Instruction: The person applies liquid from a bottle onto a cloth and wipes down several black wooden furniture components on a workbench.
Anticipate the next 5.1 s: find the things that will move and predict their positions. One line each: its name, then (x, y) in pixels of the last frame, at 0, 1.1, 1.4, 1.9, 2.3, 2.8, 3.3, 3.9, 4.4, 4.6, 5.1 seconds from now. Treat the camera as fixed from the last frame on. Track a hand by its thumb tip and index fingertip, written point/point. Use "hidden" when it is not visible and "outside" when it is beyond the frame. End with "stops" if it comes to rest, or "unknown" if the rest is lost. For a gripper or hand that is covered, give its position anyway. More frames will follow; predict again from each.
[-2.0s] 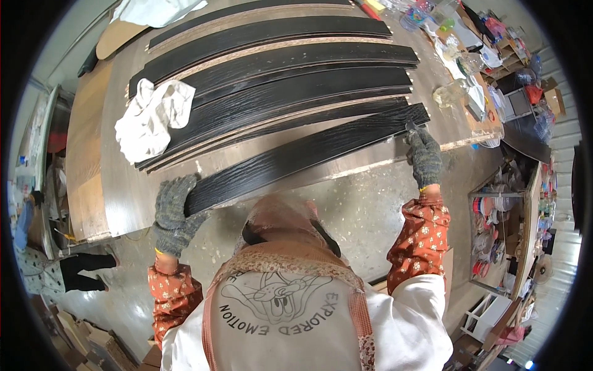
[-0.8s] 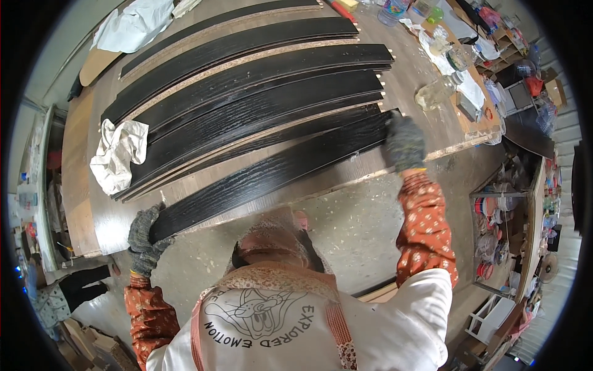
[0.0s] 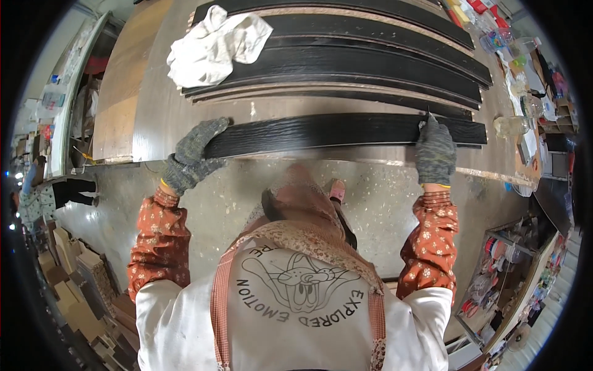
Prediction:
black wooden slat: (338, 131) (300, 133) (302, 133) (314, 133) (333, 134) (345, 132) (360, 129) (339, 129) (331, 132) stops
thin dark scraper blade: (427, 112) (341, 113) hidden hidden hidden hidden hidden hidden hidden hidden hidden
left hand: (225, 161)/(225, 125) (233, 163)/(217, 119) (232, 163)/(214, 118) (234, 165)/(222, 120) (232, 165)/(222, 122) (231, 164)/(219, 120) (227, 160)/(221, 124) (215, 153)/(217, 120) (231, 161)/(215, 121) (230, 143)/(213, 117) (239, 154)/(219, 115)
right hand: (425, 126)/(425, 118) (339, 138)/(356, 110) (262, 153)/(257, 135) (326, 136)/(318, 110) (363, 133)/(359, 112) (462, 126)/(469, 119) (467, 132)/(466, 126) (487, 137)/(489, 130) (394, 126)/(398, 118) (242, 150)/(245, 146) (443, 131)/(450, 122)

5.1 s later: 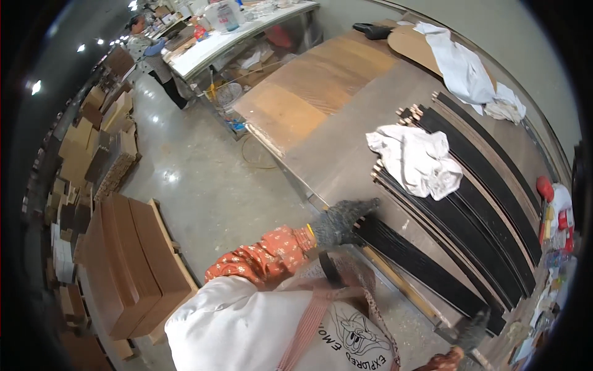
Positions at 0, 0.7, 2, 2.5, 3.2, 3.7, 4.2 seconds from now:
white wiping cloth: (416, 160) (400, 133) (402, 237) (324, 173) (414, 240) (396, 226) (384, 286)
clear plastic bottle with white cap: (521, 327) (521, 327) (521, 327) (521, 327) (521, 323) (520, 315) (416, 296)
left hand: (360, 237)/(374, 201) (403, 134)/(387, 125) (417, 255)/(414, 245) (328, 180)/(314, 162) (431, 257)/(433, 234) (405, 227)/(394, 219) (375, 282)/(390, 262)
right hand: (479, 313)/(487, 309) (477, 299)/(489, 289) (481, 298)/(486, 289) (483, 298)/(493, 290) (519, 314)/(529, 312) (510, 317)/(525, 307) (416, 306)/(426, 285)

